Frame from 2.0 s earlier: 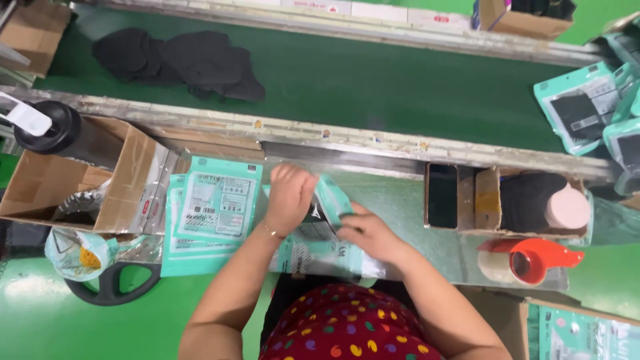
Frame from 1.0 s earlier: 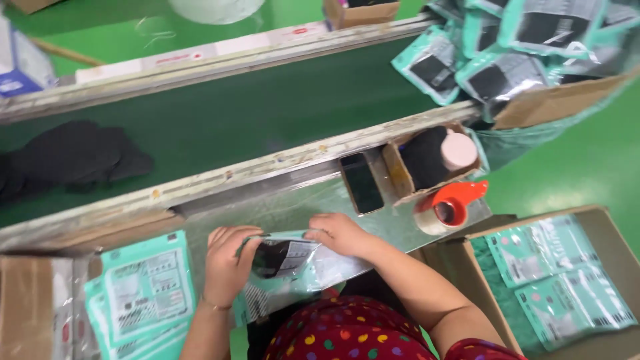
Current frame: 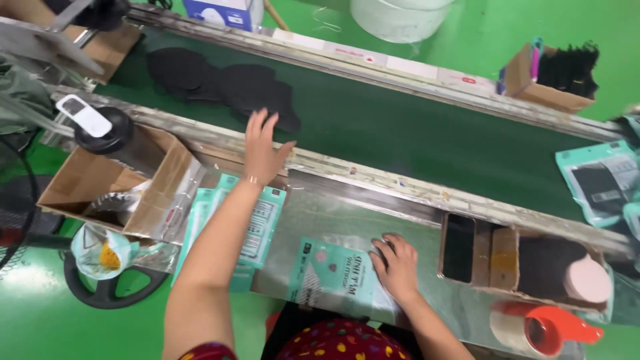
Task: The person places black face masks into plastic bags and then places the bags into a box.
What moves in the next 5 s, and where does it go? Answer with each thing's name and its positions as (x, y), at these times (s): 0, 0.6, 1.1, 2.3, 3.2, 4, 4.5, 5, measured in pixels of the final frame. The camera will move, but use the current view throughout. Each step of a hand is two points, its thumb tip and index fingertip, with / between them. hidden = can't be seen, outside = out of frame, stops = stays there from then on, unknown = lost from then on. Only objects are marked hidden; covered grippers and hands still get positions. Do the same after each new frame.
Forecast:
stack of black face masks: (258, 95) (261, 94) (373, 238) (355, 257) (378, 237) (370, 241) (336, 274) (343, 282)
teal plastic mask bag: (255, 220) (255, 220) (255, 220) (255, 220) (314, 219) (335, 259) (331, 261) (348, 280)
left hand: (291, 145)/(278, 117) (252, 100)/(253, 94) (347, 246)/(353, 212) (324, 258)/(344, 230) (323, 241)/(328, 237) (339, 221)/(335, 222) (355, 242)/(357, 240) (363, 252)/(358, 248)
right hand: (370, 257)/(373, 242) (376, 254)/(379, 240) (368, 253)/(393, 221) (352, 265)/(363, 228) (362, 251)/(363, 241) (360, 258)/(359, 243) (345, 274)/(342, 263) (361, 258)/(362, 255)

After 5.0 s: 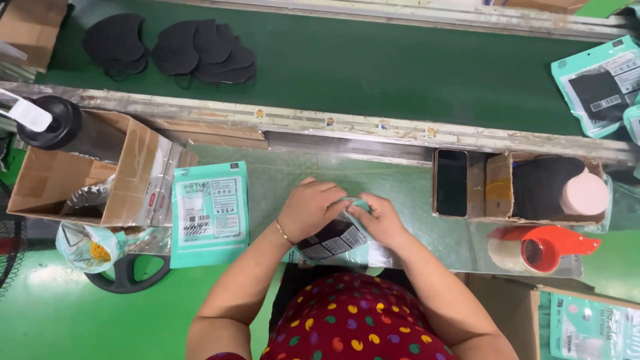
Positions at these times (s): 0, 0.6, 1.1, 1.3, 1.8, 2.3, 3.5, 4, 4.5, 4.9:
stack of black face masks: (330, 236) (335, 233) (363, 217) (591, 77) outside hidden hidden hidden hidden hidden
teal plastic mask bag: (332, 234) (337, 230) (368, 219) (592, 77) outside hidden hidden hidden hidden hidden
stack of black face masks: (204, 51) (204, 51) (204, 51) (204, 51) (204, 51) (203, 55) (344, 207) (337, 196) (353, 192) (348, 201)
teal plastic mask bag: (210, 212) (210, 212) (210, 212) (210, 212) (210, 212) (210, 212) (210, 212) (210, 212) (200, 205) (208, 198)
left hand: (346, 204)/(342, 200) (347, 205)/(340, 198) (333, 186)/(333, 179) (312, 181)/(311, 170) (310, 178)/(311, 170) (247, 90)/(201, 40) (327, 206)/(319, 162) (319, 208)/(316, 171) (210, 170)/(200, 165) (213, 162)/(202, 158)
right hand: (350, 209)/(351, 206) (352, 206)/(352, 201) (391, 198)/(395, 196) (602, 149)/(595, 147) (397, 180)/(396, 175) (351, 209)/(350, 203) (350, 211)/(346, 190) (332, 226)/(342, 185) (350, 208)/(347, 192) (349, 208)/(349, 179)

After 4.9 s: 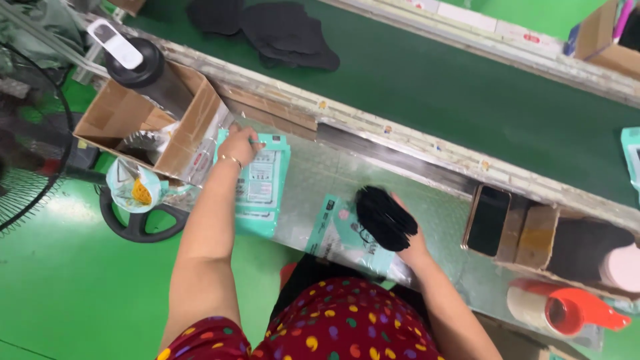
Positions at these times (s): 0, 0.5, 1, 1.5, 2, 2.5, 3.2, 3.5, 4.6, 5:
stack of black face masks: (385, 217) (389, 211) (396, 211) (351, 246) (358, 246) (363, 248) outside hidden hidden hidden
teal plastic mask bag: (255, 178) (321, 184) (347, 213) (344, 236) (363, 245) (369, 246) outside hidden hidden hidden
stack of black face masks: (289, 35) (289, 35) (289, 35) (289, 35) (289, 35) (289, 35) (289, 35) (289, 35) (280, 33) (422, 207)
left hand: (262, 145)/(253, 138) (338, 200)/(346, 191) (359, 203)/(363, 188) (372, 206)/(374, 209) (379, 223)/(375, 216) (379, 222)/(375, 214) (346, 201)/(349, 185) (359, 208)/(364, 195) (275, 60)/(275, 47) (374, 213)/(388, 184)
right hand: (385, 224)/(392, 196) (375, 230)/(379, 215) (372, 229)/(372, 214) (360, 243)/(359, 238) (379, 230)/(383, 219) (380, 229)/(386, 226) outside (461, 211)/(458, 204) (384, 229)/(386, 217) (399, 208)/(435, 181)

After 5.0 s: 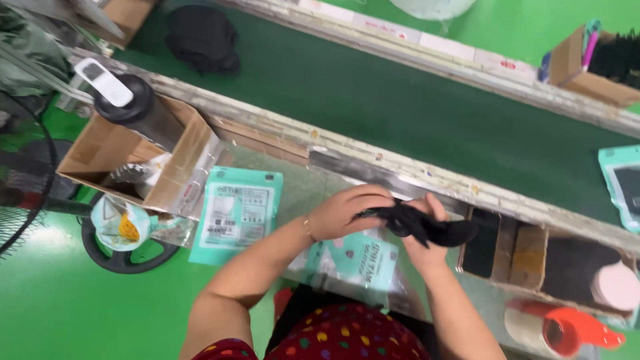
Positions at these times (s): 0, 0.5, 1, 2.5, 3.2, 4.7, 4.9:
stack of black face masks: (418, 224) (397, 214) (385, 232) (384, 228) (339, 251) hidden hidden
teal plastic mask bag: (238, 215) (238, 215) (238, 215) (333, 255) (333, 250) hidden hidden
left hand: (371, 231)/(384, 202) (374, 253)/(376, 189) (309, 206)/(316, 193) (353, 220)/(355, 211) (361, 221)/(356, 213) (338, 196)/(342, 184) (305, 133)/(299, 110)
right hand: (395, 224)/(430, 198) (382, 230)/(401, 199) (383, 233)/(381, 220) (366, 248)/(368, 232) (372, 248)/(373, 239) (413, 228)/(417, 215) (372, 241)/(377, 226)

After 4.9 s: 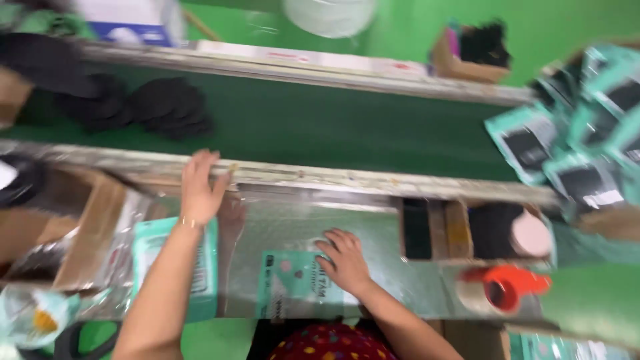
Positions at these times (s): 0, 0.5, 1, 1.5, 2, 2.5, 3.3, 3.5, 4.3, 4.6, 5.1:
stack of black face masks: (170, 106) (168, 110) (304, 231) (314, 259) (322, 247) (339, 222) (285, 271) (305, 273) (413, 178) outside hidden
teal plastic mask bag: (180, 265) (180, 265) (180, 265) (180, 265) (175, 260) (265, 230) (282, 261) (310, 271) (411, 177) outside hidden
left hand: (227, 177)/(215, 157) (185, 136)/(178, 128) (297, 253)/(289, 212) (287, 263)/(291, 236) (184, 223)/(174, 224) (284, 263)/(291, 254) (293, 230)/(289, 231) (307, 254)/(301, 246) (279, 232)/(276, 219) (284, 249)/(283, 239) (249, 235)/(245, 225)
right hand: (319, 261)/(319, 245) (322, 258)/(321, 244) (313, 250)/(325, 210) (320, 255)/(315, 231) (328, 263)/(320, 246) (327, 239)/(329, 236) (310, 275)/(309, 269) (318, 261)/(318, 246) (456, 207)/(450, 202) (540, 184)/(531, 178) (312, 262)/(310, 249)

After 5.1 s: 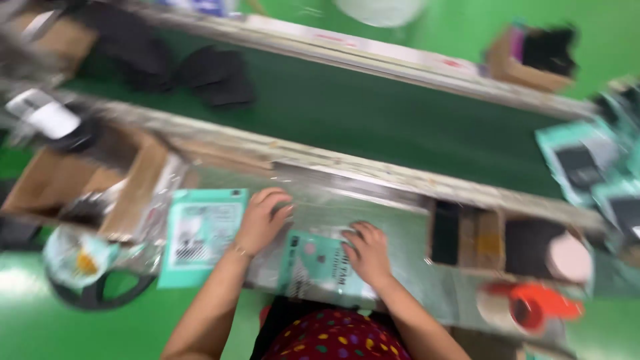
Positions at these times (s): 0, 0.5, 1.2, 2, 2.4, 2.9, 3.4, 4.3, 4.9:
stack of black face masks: (216, 76) (221, 73) (360, 218) (360, 226) (361, 231) (359, 229) (341, 225) (327, 256) hidden
teal plastic mask bag: (203, 236) (203, 236) (203, 236) (218, 223) (216, 209) (302, 231) (307, 244) (341, 256) hidden
left hand: (290, 210)/(287, 200) (253, 113)/(217, 64) (326, 230)/(324, 191) (224, 188)/(214, 186) (232, 187)/(226, 185) (319, 249)/(330, 242) (315, 210)/(314, 212) (338, 231)/(334, 227) (327, 231)/(329, 216)
right hand: (345, 247)/(345, 234) (347, 242)/(347, 230) (347, 231)/(358, 198) (355, 241)/(344, 228) (350, 242)/(353, 225) (345, 239)/(345, 231) (342, 244)/(340, 235) (353, 239)/(362, 238) (589, 188)/(601, 179)

